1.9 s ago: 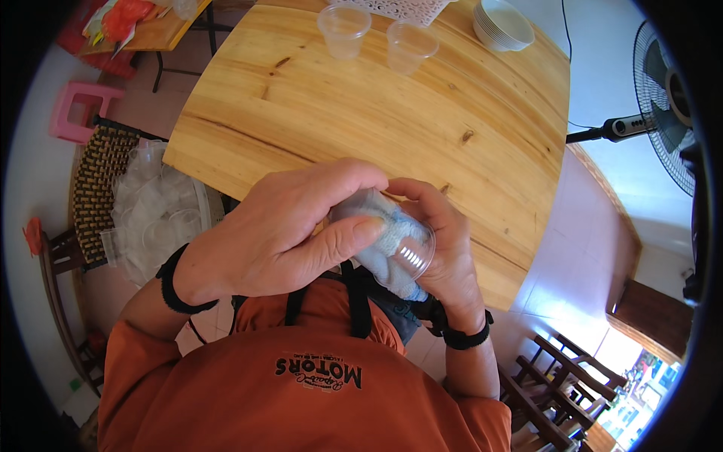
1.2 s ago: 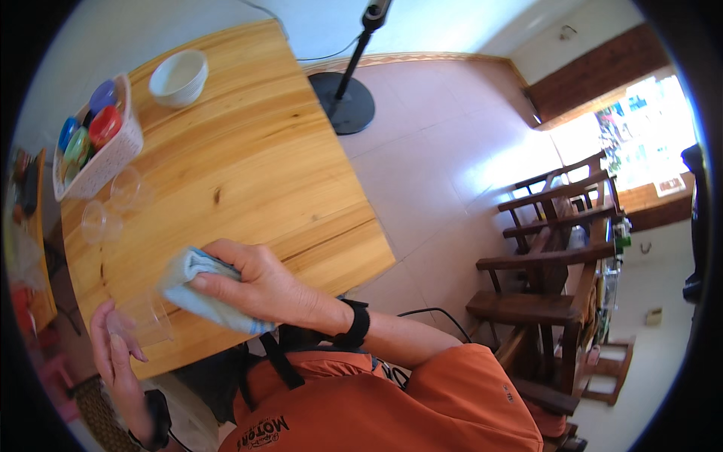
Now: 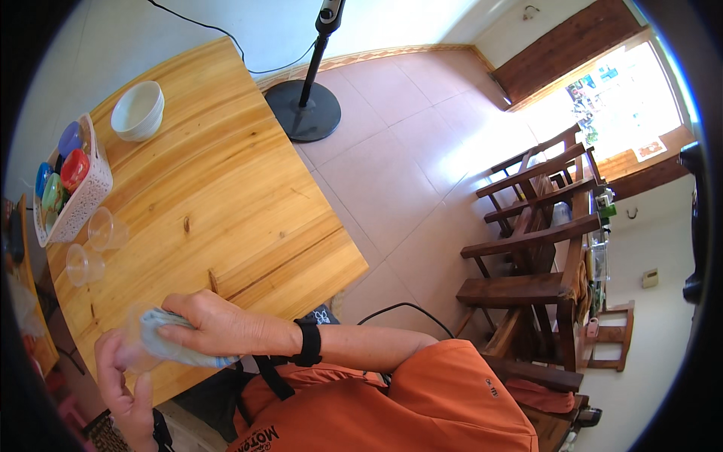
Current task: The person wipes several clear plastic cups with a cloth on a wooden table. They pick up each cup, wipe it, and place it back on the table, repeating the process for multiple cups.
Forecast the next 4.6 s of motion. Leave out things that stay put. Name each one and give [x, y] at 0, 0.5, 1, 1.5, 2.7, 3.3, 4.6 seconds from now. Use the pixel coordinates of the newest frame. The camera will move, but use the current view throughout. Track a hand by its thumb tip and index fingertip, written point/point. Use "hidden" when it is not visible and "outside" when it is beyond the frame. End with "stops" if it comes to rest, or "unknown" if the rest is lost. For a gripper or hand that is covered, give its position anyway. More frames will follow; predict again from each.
light blue cloth: [176, 340] [169, 332] [169, 340] [170, 343] [173, 355] [188, 341] [202, 343]
clear plastic cup: [140, 341] [160, 349] [163, 354] [170, 357] [108, 359] [43, 252] [90, 235]
left hand: [140, 380]/[108, 333] [180, 376]/[128, 323] [193, 385]/[131, 325] [194, 379]/[140, 326] [120, 393]/[85, 329] [36, 285]/[21, 242] [94, 241]/[66, 216]
right hand: [167, 334]/[172, 319] [174, 342]/[181, 325] [180, 353]/[183, 333] [178, 352]/[182, 332] [174, 357]/[171, 341] [182, 339]/[182, 323] [191, 341]/[187, 323]

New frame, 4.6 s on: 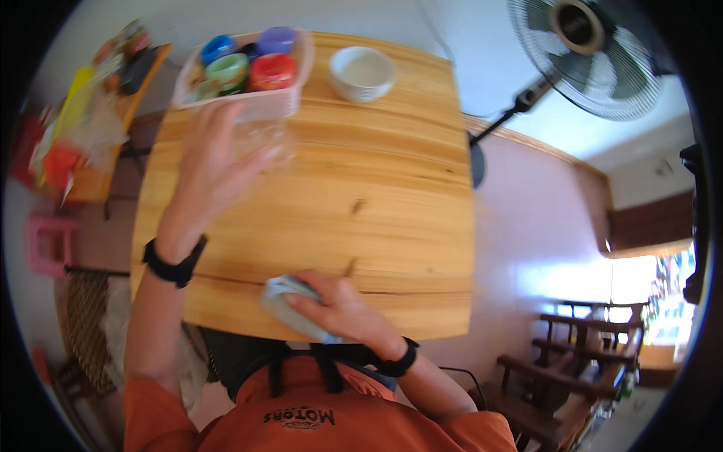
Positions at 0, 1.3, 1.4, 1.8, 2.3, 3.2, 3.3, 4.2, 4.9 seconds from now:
light blue cloth: [296, 306] [285, 297] [285, 301] [269, 317] [258, 317] [262, 306] [266, 307] [288, 297] [287, 297]
clear plastic cup: [255, 140] [275, 149] stops
left hand: [259, 150]/[242, 103] [255, 240]/[248, 213] [272, 279]/[263, 239] [279, 338]/[267, 275] [256, 326]/[247, 308] [187, 340]/[185, 338] [172, 342]/[170, 341] [117, 356]/[116, 359] [140, 366]/[139, 372]
right hand: [289, 300]/[291, 280] [282, 293]/[285, 274] [281, 297]/[283, 278] [278, 332]/[280, 306] [275, 332]/[285, 303] [266, 318]/[272, 291] [269, 313]/[277, 289] [281, 296]/[285, 278] [281, 297]/[282, 279]

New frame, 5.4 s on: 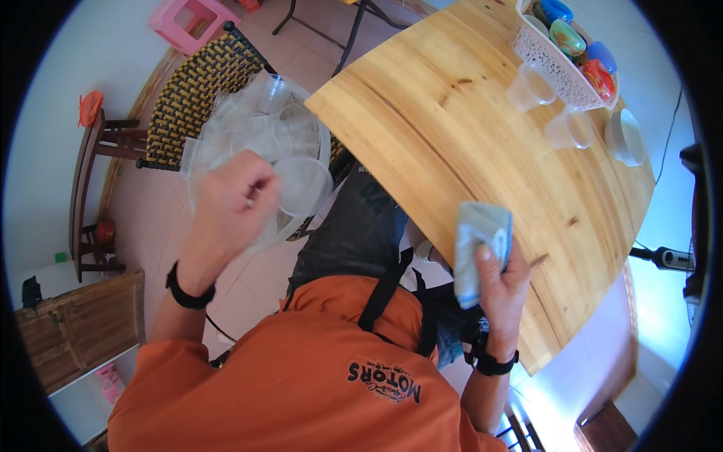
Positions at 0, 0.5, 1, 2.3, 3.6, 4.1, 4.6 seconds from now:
light blue cloth: [480, 246] [450, 272] [473, 283] [460, 286] [463, 286] [456, 276] [454, 261]
clear plastic cup: [296, 188] [440, 265] [452, 263] [459, 280] [474, 281] [466, 274] [454, 264]
left hand: [278, 185]/[267, 187] [424, 255]/[417, 256] [473, 266]/[487, 216] [467, 257]/[465, 247] [483, 272]/[479, 237] [464, 276]/[475, 227] [469, 242]/[452, 230]
right hand: [477, 248]/[480, 229] [441, 276]/[461, 234] [468, 279]/[470, 257] [464, 286]/[492, 243] [457, 289]/[473, 244] [454, 282]/[468, 234] [457, 271]/[483, 234]

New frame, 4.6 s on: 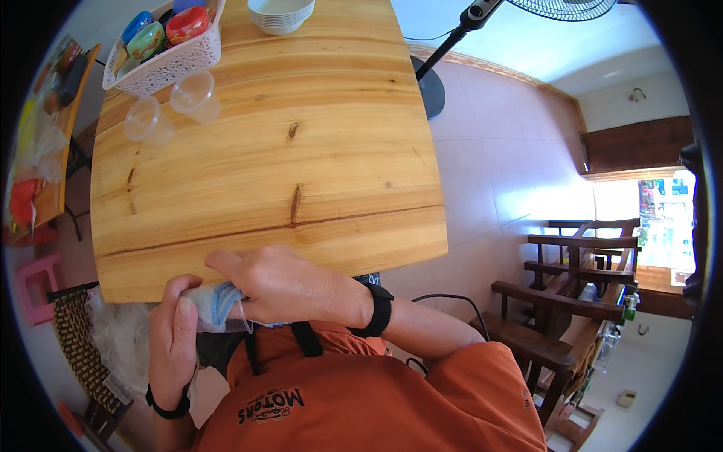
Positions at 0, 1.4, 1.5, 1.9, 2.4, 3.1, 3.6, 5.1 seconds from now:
light blue cloth: [218, 305] [248, 248] [250, 243] [273, 209] [265, 276] [287, 280] [274, 239] [273, 238]
clear plastic cup: [218, 308] [139, 209] [150, 204] [199, 220] [233, 272] [247, 255] [186, 235] [111, 139]
left hand: [188, 300]/[200, 287] [112, 226]/[120, 204] [122, 227]/[133, 204] [175, 247]/[186, 218] [219, 270]/[227, 245] [251, 262]/[249, 230] [204, 253]/[176, 205] [104, 163]/[85, 150]
right hand: [231, 305]/[216, 262] [238, 253]/[232, 228] [241, 246]/[233, 218] [264, 212]/[253, 188] [258, 274]/[245, 234] [258, 261]/[247, 223] [267, 240]/[267, 212] [267, 236]/[269, 211]

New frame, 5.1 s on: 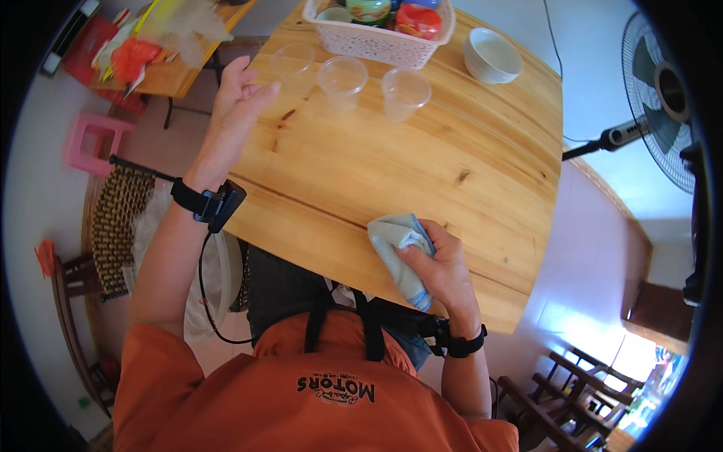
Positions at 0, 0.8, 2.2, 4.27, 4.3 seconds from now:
light blue cloth: [400, 251] [413, 250] [418, 267] [400, 281] [401, 280]
clear plastic cup: hidden [153, 215] [296, 267] [398, 273] [400, 271]
left hand: [272, 85]/[251, 59] [161, 225]/[150, 203] [295, 290]/[293, 216] [394, 263]/[391, 238] [392, 255]/[389, 242]
right hand: [399, 248]/[405, 226] [411, 240]/[413, 223] [417, 262]/[414, 240] [384, 282]/[387, 258] [388, 282]/[395, 256]

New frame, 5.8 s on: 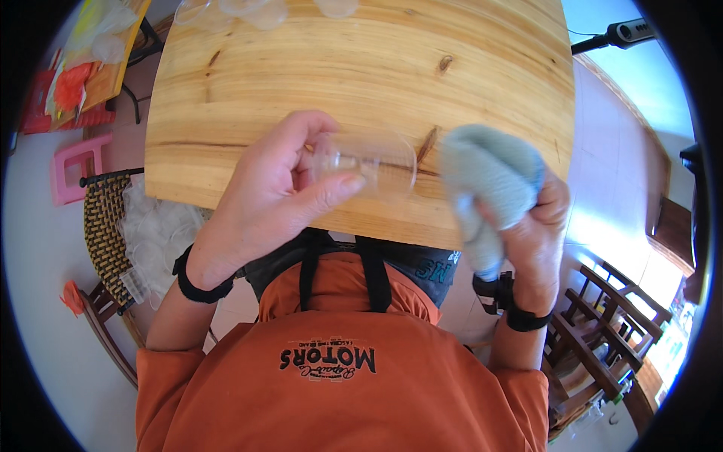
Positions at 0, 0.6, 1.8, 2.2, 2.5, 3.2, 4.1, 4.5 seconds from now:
light blue cloth: [488, 186] [428, 182] [393, 216] [464, 187] [409, 209] [417, 204] [429, 209] [444, 173]
clear plastic cup: [364, 165] [388, 243] [354, 106] [355, 147] [371, 191] [385, 197] [390, 199] [352, 145]
left hand: [355, 184]/[338, 137] [369, 262]/[387, 189] [328, 140]/[324, 102] [326, 169]/[331, 124] [351, 181]/[360, 149] [359, 212]/[359, 149] [394, 236]/[414, 161] [375, 191]/[369, 96]
right hand: [470, 182]/[467, 144] [423, 162]/[405, 159] [395, 221]/[386, 200] [463, 191]/[452, 163] [413, 219]/[421, 197] [416, 203]/[420, 154] [423, 202]/[425, 160] [438, 162]/[440, 141]

